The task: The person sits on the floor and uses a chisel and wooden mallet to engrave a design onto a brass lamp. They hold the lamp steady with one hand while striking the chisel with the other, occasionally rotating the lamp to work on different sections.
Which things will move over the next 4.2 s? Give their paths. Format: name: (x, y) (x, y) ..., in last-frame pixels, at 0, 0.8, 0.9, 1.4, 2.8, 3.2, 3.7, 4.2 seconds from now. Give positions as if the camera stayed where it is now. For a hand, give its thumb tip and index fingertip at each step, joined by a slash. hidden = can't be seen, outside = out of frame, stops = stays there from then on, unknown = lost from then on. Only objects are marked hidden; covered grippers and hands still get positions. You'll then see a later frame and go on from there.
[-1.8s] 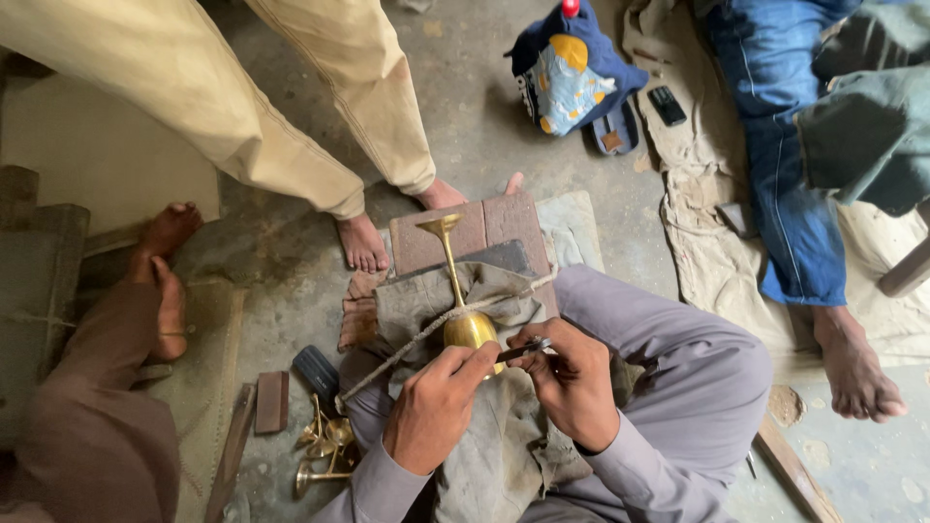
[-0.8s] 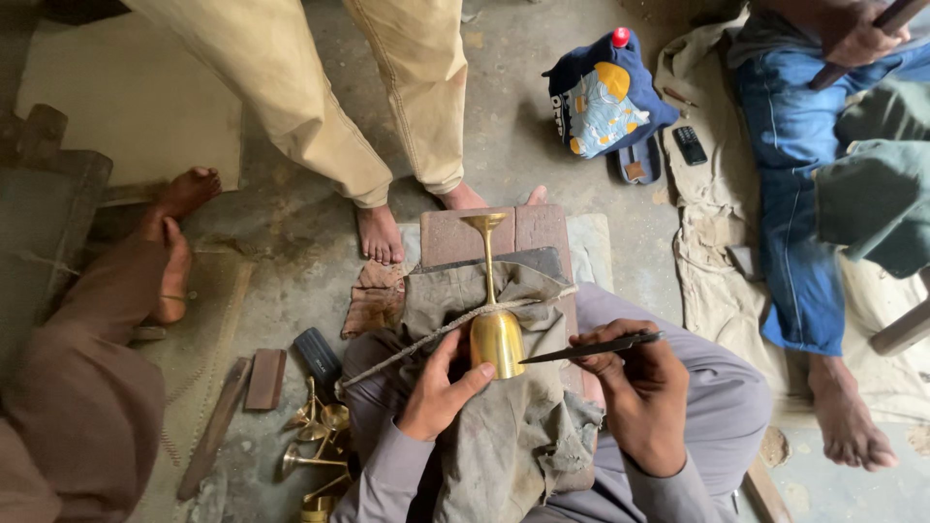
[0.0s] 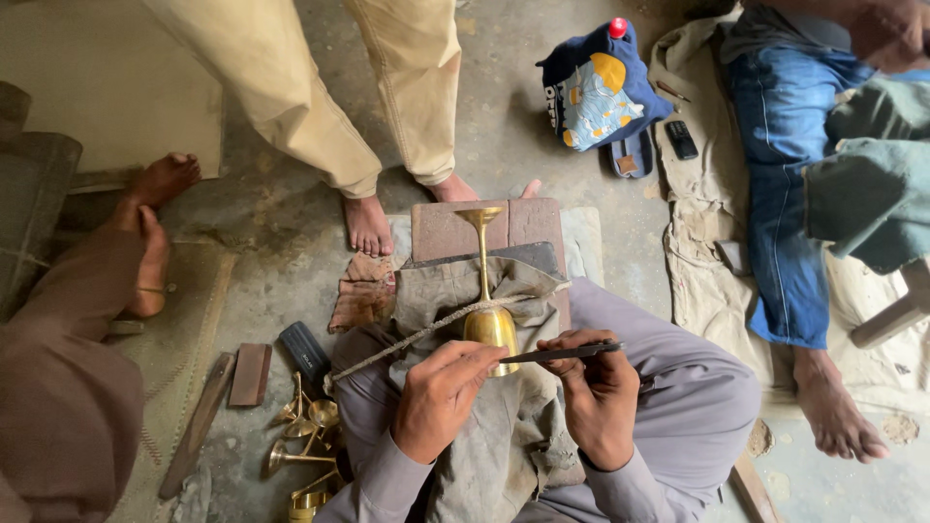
dark metal divider compass: (561, 353) (559, 358) (548, 360) (519, 373) (696, 407) (586, 422) (562, 416) (554, 411)
left hand: (487, 369)/(500, 345) (484, 372)/(496, 353) (475, 369)/(487, 350) (472, 380)/(484, 357) (485, 367)/(467, 323) (478, 362)/(481, 320) (483, 366)/(461, 327) (484, 359)/(477, 320)
right hand: (561, 356)/(566, 345) (550, 361)/(556, 349) (546, 363)/(549, 352) (539, 376)/(524, 356) (691, 413)/(703, 398) (589, 438)/(589, 424) (561, 422)/(579, 394) (719, 491)/(751, 469)

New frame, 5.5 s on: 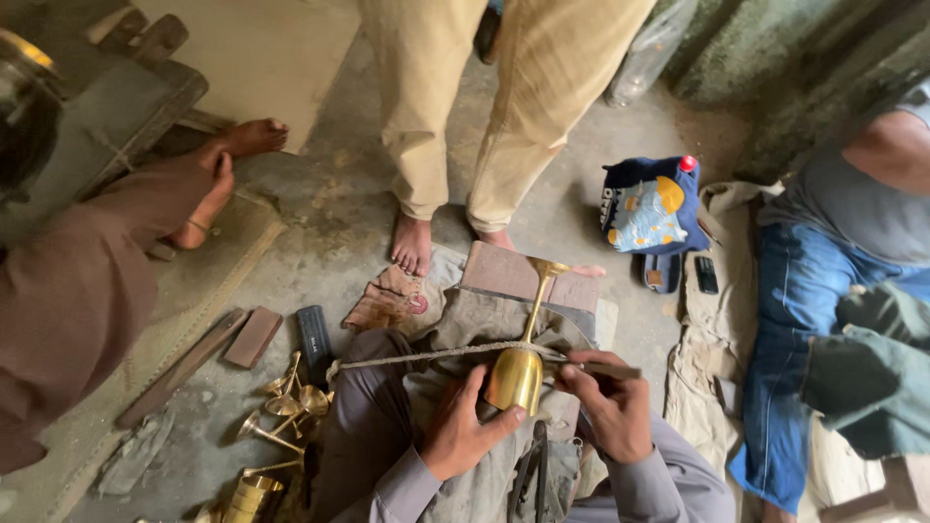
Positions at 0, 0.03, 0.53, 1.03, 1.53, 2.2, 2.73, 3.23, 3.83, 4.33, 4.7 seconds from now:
small engraving chisel: (599, 369) (590, 361) (561, 346) (563, 351) (564, 349) (554, 343) (552, 347) (568, 361) (579, 378) (584, 386) (585, 396)
right hand: (577, 375)/(574, 363) (567, 368)/(563, 355) (538, 357)/(532, 349) (533, 361)/(530, 352) (535, 363)/(531, 354) (530, 364)/(528, 350) (529, 367)/(527, 360) (536, 377)/(536, 369) (545, 385)/(546, 381) (546, 391)/(554, 389) (547, 398)/(556, 397)

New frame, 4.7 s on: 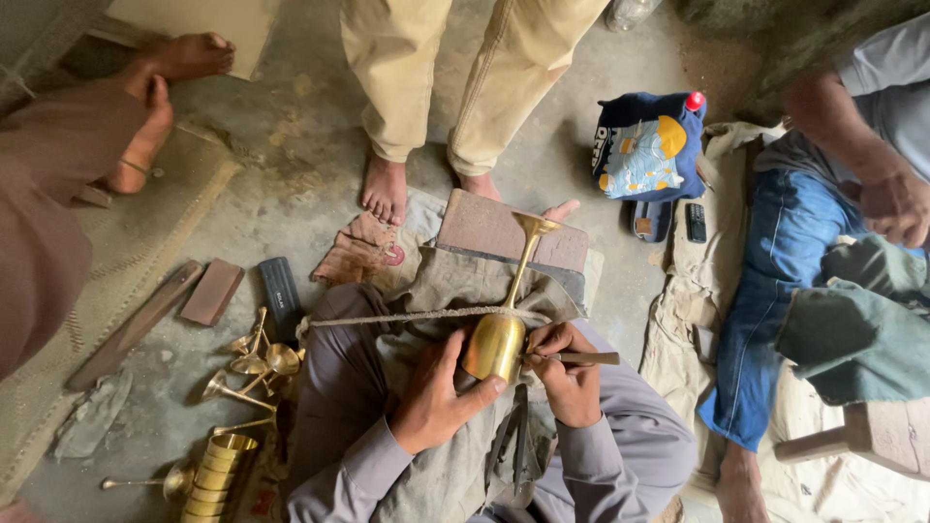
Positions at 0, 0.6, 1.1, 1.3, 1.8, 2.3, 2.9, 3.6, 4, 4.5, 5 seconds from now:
small engraving chisel: (577, 357) (591, 374) (562, 392) (562, 393) (563, 403) (575, 369) (575, 375) (585, 380) (581, 379) (568, 388) (553, 405)
left hand: (497, 386)/(456, 331) (477, 381)/(466, 336) (482, 382)/(475, 336) (483, 382)/(477, 336) (485, 385)/(478, 338) (481, 379)/(469, 333) (501, 395)/(468, 332) (505, 400)/(478, 334) stops
right hand: (536, 357)/(546, 357) (559, 371)/(567, 360) (525, 380)/(532, 378) (527, 381)/(532, 378) (524, 389)/(530, 387) (554, 361)/(551, 358) (556, 363)/(558, 351) (558, 354)/(557, 355) (553, 357)/(554, 358) (538, 367)/(542, 369) (532, 376)/(538, 378)

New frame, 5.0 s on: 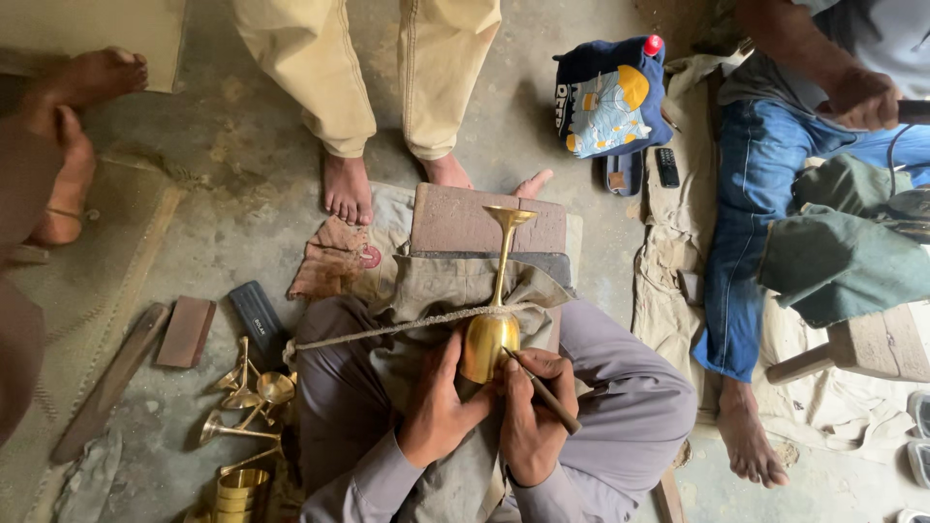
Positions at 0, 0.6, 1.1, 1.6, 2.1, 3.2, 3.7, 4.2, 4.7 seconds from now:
brass goblet-shaped lamp: (494, 320) (494, 321) (494, 317) (488, 324) (487, 332) (473, 349) stops
small engraving chisel: (542, 389) (541, 391) (533, 382) (526, 385) (615, 408) (410, 334) (423, 312) stops
wooden bar mallet: (670, 498) (670, 498) (670, 498) (670, 498) (670, 498) hidden (645, 493) (740, 380) (563, 221)
left hand: (495, 389)/(460, 324) (497, 391)/(461, 325) (496, 390)/(459, 323) (492, 393)/(451, 328) (468, 374)/(455, 323) (429, 340)/(414, 324) (449, 321)/(429, 302) (450, 319)/(430, 307) (449, 325)/(433, 314)
right hand: (516, 364)/(523, 364) (516, 366)/(522, 364) (510, 365)/(516, 361) (503, 375)/(505, 366) (578, 406)/(580, 400) (644, 475)/(679, 447) (625, 479)/(648, 478) (699, 444)/(744, 418) (546, 232)/(518, 210)

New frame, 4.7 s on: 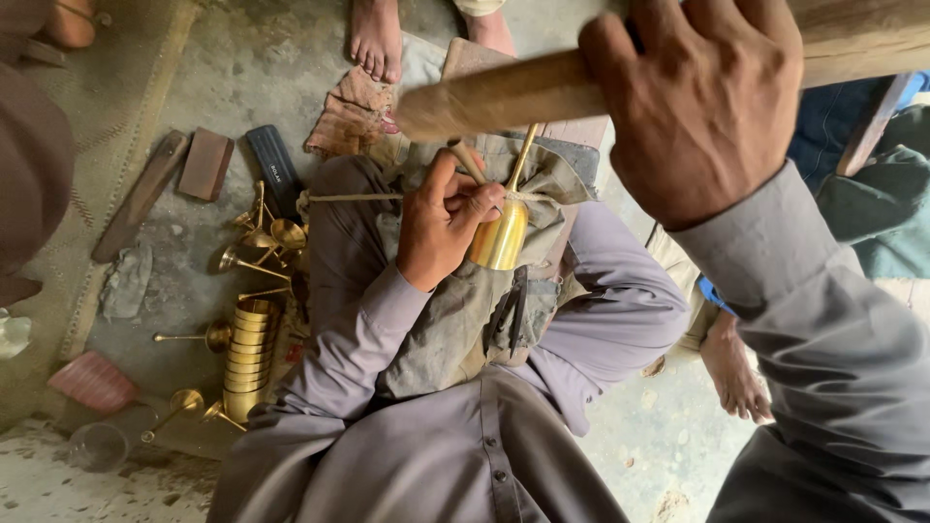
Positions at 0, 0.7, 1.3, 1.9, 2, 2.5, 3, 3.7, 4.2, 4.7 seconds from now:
small engraving chisel: (471, 166) (476, 169) (488, 173) (512, 180) (516, 181) (536, 186) (555, 190) (505, 125) (589, 170) (601, 193)
wooden bar mallet: (676, 70) (647, 81) (680, 101) (697, 150) (677, 149) (698, 151) (739, 145) (756, 268) (750, 283) (694, 250)
left hand: (495, 185)/(479, 171) (501, 189)/(482, 176) (514, 195)/(490, 190) (528, 211)/(509, 202) (529, 209)/(515, 195) (547, 210)/(534, 181) (554, 221)/(555, 182) (537, 164)/(527, 137) (580, 211)/(586, 169) (578, 224)/(587, 190)
right hand: (647, 85)/(622, 44) (666, 97)/(650, 54) (691, 119)/(674, 93) (700, 149)/(697, 136) (704, 161)/(705, 141) (738, 210)/(742, 173) (745, 228)/(752, 194) (699, 307)/(738, 285) (678, 335)/(722, 303) (692, 310)/(721, 274)

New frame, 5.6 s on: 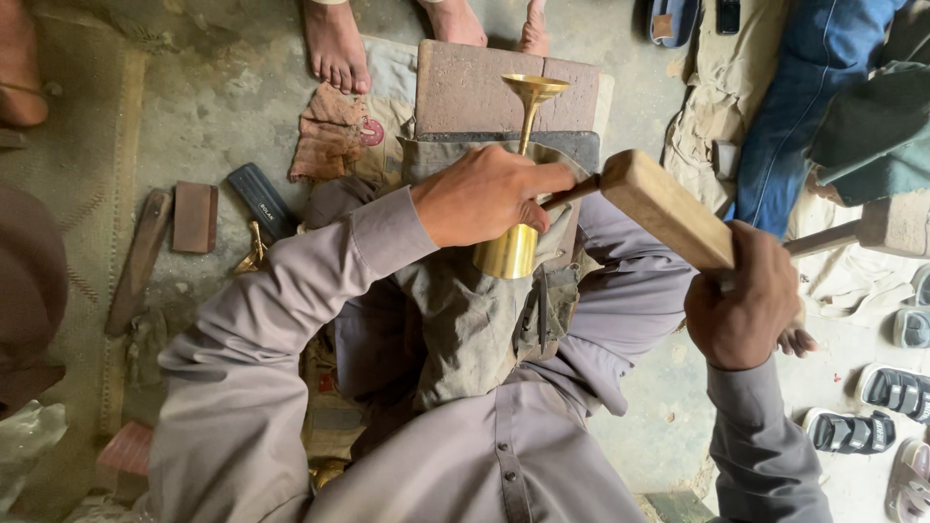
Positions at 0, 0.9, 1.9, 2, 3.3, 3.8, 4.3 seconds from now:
brass goblet-shaped lamp: (513, 232) (513, 232) (513, 232) (513, 232) (533, 204) (508, 199) (508, 199)
small engraving chisel: (573, 193) (547, 195) (525, 202) (523, 199) (474, 212) (458, 192) (465, 190)
wooden bar mallet: (690, 230) (746, 192) (751, 201) (733, 246) (585, 228) (661, 190) (659, 168)
left hand: (556, 216)/(566, 183) (541, 227)/(546, 188) (527, 232)/(528, 194) (524, 230)/(525, 192) (488, 241)/(473, 216) (492, 205)/(466, 192) (500, 202)/(474, 196)
right hand: (713, 271)/(737, 230) (727, 267)/(740, 229) (740, 258)/(766, 215) (749, 269)/(759, 218) (567, 296)/(572, 230) (638, 257)/(662, 216) (696, 204)/(709, 130)

